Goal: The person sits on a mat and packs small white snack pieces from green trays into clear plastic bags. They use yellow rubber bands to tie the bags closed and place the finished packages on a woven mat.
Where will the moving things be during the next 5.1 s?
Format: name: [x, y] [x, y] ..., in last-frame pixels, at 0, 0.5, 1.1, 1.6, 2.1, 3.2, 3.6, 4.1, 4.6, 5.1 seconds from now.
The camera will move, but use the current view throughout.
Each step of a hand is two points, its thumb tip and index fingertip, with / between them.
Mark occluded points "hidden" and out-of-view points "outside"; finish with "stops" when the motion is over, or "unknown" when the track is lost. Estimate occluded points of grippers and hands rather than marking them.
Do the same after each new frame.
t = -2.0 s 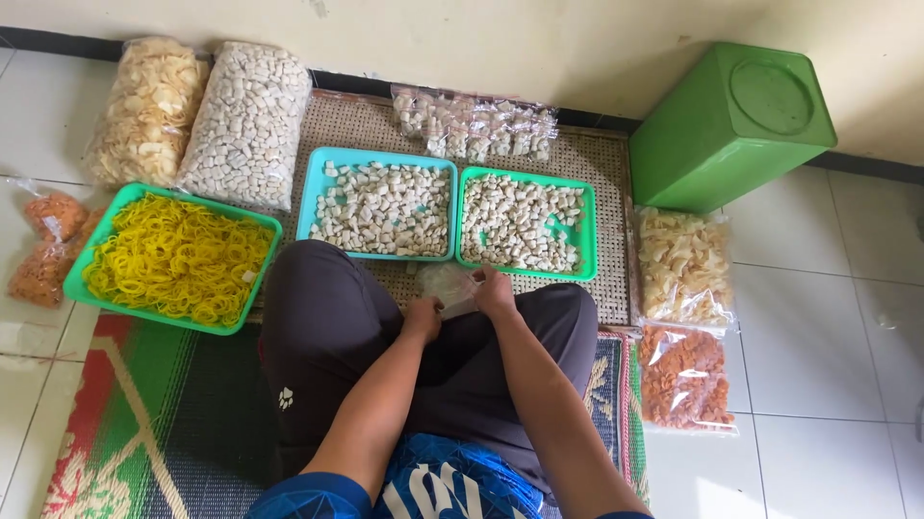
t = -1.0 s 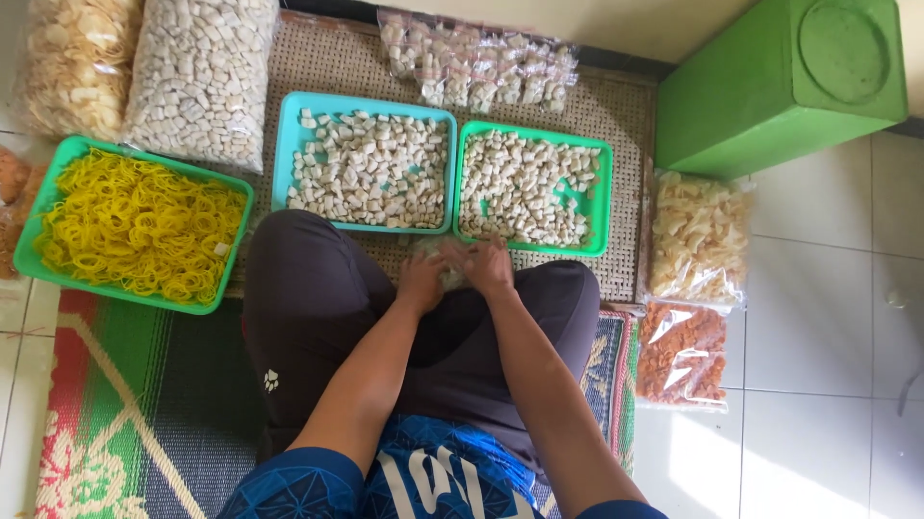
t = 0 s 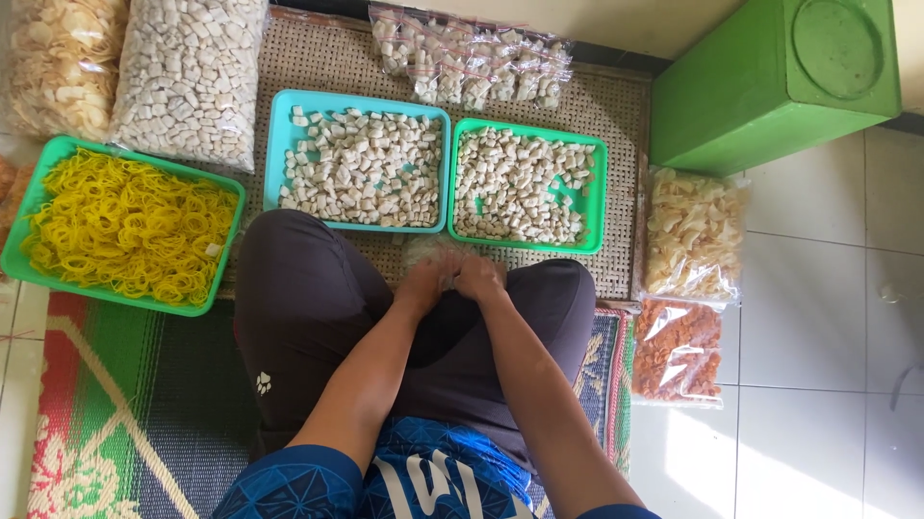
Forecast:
small clear plastic bag: hidden [432, 259] [435, 267] [430, 269] [422, 300] [389, 285] [379, 261] [392, 264] [387, 288] [388, 273]
left hand: [444, 275]/[436, 274] [429, 258]/[423, 250] [426, 259]/[423, 255] [430, 271]/[425, 275] [451, 278]/[443, 287] [350, 245]/[412, 290] [351, 222]/[410, 249] [379, 227]/[409, 256] [391, 238]/[412, 279] [376, 230]/[417, 276]
right hand: [463, 274]/[462, 279] [448, 248]/[454, 247] [450, 260]/[449, 266] [431, 295]/[444, 290] [430, 301]/[437, 303] [398, 199]/[390, 194] [396, 212]/[397, 205] [399, 234]/[397, 221] [383, 292]/[382, 264] [410, 199]/[405, 200]

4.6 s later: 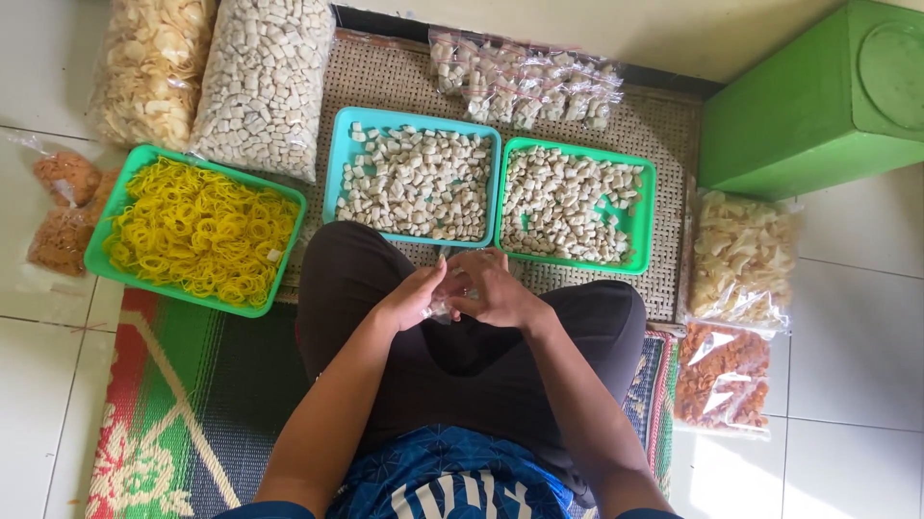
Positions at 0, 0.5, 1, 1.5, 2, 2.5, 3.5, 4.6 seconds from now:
small clear plastic bag: [445, 300] [445, 285] [423, 267] [430, 263] [442, 288] [459, 298] [435, 262] [449, 289]
left hand: [451, 252]/[468, 293] [436, 244]/[471, 290] [390, 227]/[450, 250] [405, 223]/[455, 252] [445, 248]/[469, 273] [474, 288]/[479, 285] [399, 221]/[457, 240] [441, 244]/[473, 273]
right hand: [441, 305]/[441, 277] [469, 216]/[464, 216] [429, 218]/[413, 206] [436, 202]/[445, 196] [448, 273]/[444, 268] [463, 278]/[461, 277] [469, 216]/[457, 208] [444, 283]/[449, 279]

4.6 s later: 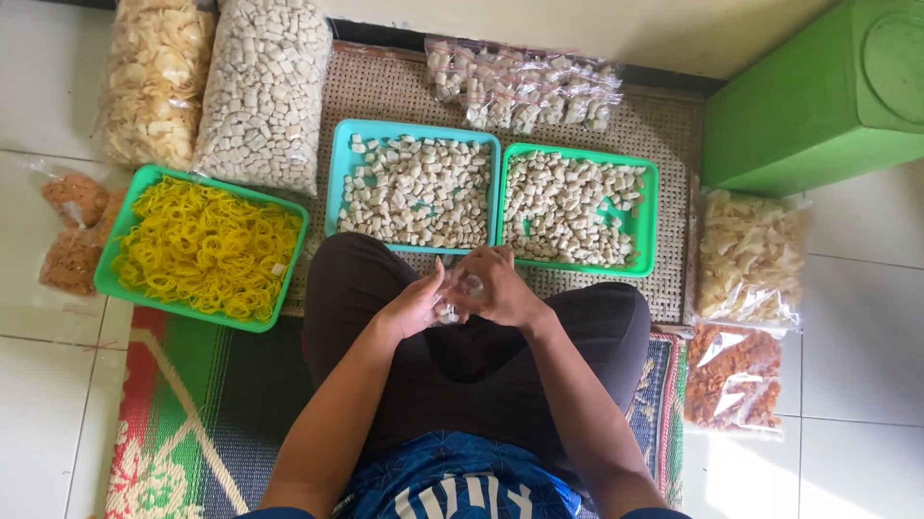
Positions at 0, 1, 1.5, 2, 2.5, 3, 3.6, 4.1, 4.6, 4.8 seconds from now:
small clear plastic bag: [453, 300] [444, 320] [448, 302] [436, 290] [437, 289] [443, 294] [457, 307] [457, 296] [440, 267] [437, 260]
left hand: [444, 256]/[477, 283] [451, 284]/[469, 300] [440, 263]/[472, 297] [412, 242]/[470, 273] [412, 242]/[471, 273] [425, 253]/[462, 284] [469, 295]/[474, 295] [471, 292]/[477, 294] [421, 226]/[464, 245] [417, 219]/[461, 240]
right hand: [448, 294]/[452, 290] [451, 297]/[443, 290] [477, 219]/[476, 216] [464, 220]/[458, 218] [459, 212]/[459, 207] [454, 268]/[453, 260] [464, 279]/[464, 285] [499, 210]/[499, 207] [481, 207]/[474, 207] [474, 209]/[472, 214]

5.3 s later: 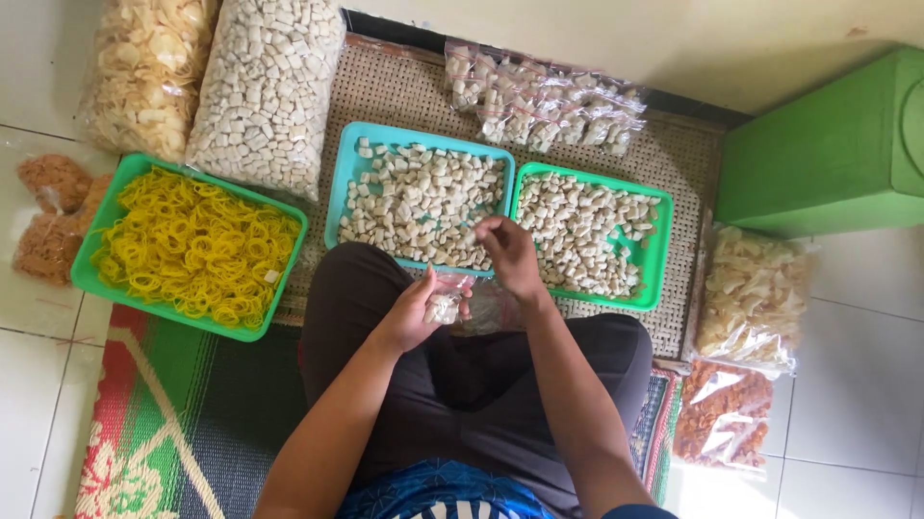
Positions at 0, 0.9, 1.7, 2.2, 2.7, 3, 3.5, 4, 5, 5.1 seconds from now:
small clear plastic bag: [446, 300] [462, 327] [460, 319] [464, 317] [453, 313] [452, 300] [445, 295] [451, 297] [452, 327] [451, 331]
left hand: [429, 266]/[464, 284] [477, 319]/[475, 324] [475, 314]/[479, 305] [476, 326]/[478, 319] [471, 325]/[479, 312] [428, 265]/[476, 285] [426, 262]/[462, 283] [437, 272]/[460, 290] [460, 288]/[456, 327] [459, 292]/[453, 332]
right hand: [475, 231]/[474, 232] [465, 309]/[471, 305] [464, 300]/[469, 297] [471, 261]/[472, 257] [473, 243]/[453, 224] [452, 235]/[456, 220] [452, 231]/[452, 227] [469, 250]/[479, 240] [455, 307]/[457, 305] [453, 312]/[456, 305]

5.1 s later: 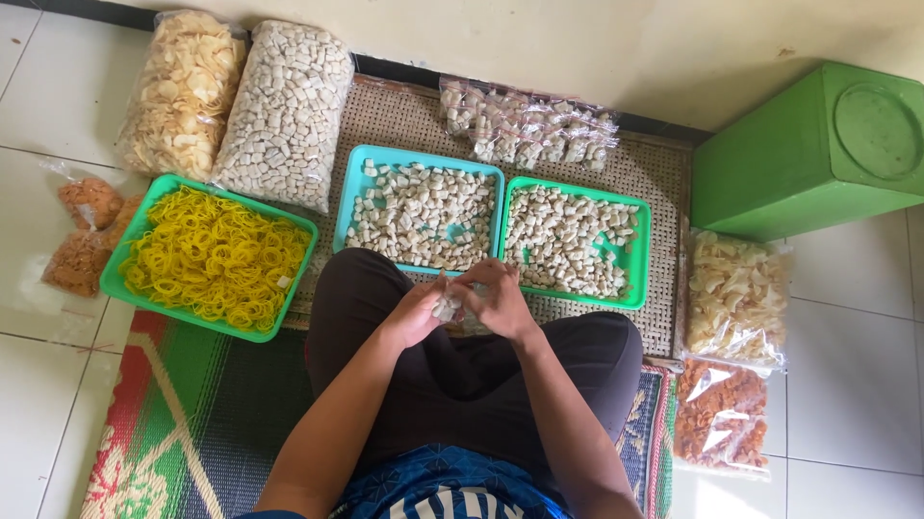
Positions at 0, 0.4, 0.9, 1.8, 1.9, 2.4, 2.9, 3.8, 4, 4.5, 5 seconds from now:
left hand: [454, 264]/[450, 301] [455, 270]/[471, 295] [469, 272]/[463, 308] [436, 270]/[435, 305] [449, 262]/[447, 301] [442, 255]/[448, 295] [465, 276]/[460, 303] [424, 254]/[462, 274] [423, 254]/[461, 275] [431, 256]/[459, 285] [432, 261]/[457, 295]
right hand: [449, 288]/[452, 283] [458, 282]/[459, 277] [459, 289]/[461, 287] [470, 293]/[472, 296] [468, 280]/[472, 277] [450, 282]/[451, 285] [488, 235]/[488, 230] [462, 250]/[461, 247] [469, 246]/[462, 241] [456, 269]/[460, 252] [440, 301]/[444, 293]

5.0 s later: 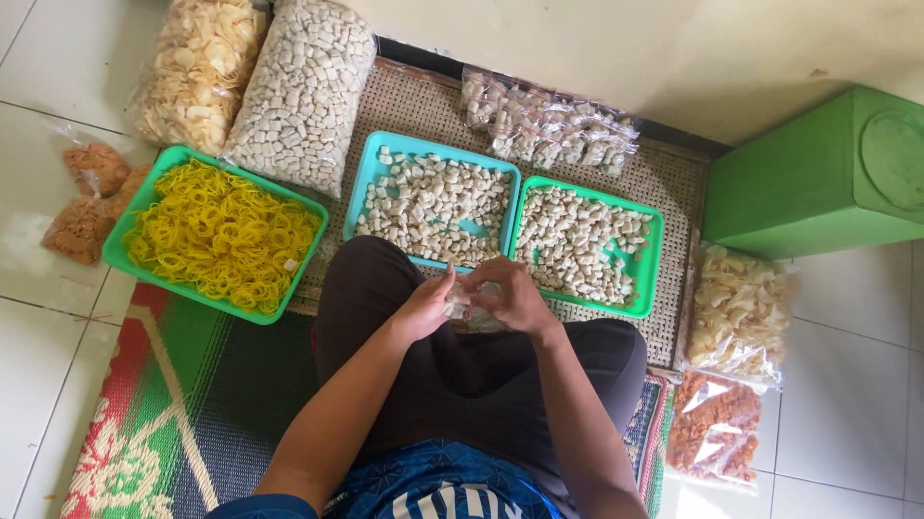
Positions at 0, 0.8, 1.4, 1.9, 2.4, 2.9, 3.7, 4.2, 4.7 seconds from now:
small clear plastic bag: [458, 301] [469, 310] [453, 284] [458, 287] [459, 304] [470, 309] [444, 283] [443, 274] [453, 290]
left hand: [450, 257]/[472, 293] [487, 303]/[483, 319] [443, 250]/[478, 273] [449, 253]/[477, 280] [447, 267]/[467, 285] [481, 313]/[485, 310] [455, 270]/[464, 271] [436, 242]/[464, 277] [447, 258]/[468, 284]
right hand: [456, 298]/[460, 290] [498, 240]/[503, 235] [460, 240]/[459, 231] [483, 246]/[477, 236] [471, 299]/[469, 297] [475, 293]/[474, 293] [459, 247]/[439, 232] [458, 223]/[467, 220] [460, 277]/[464, 267]

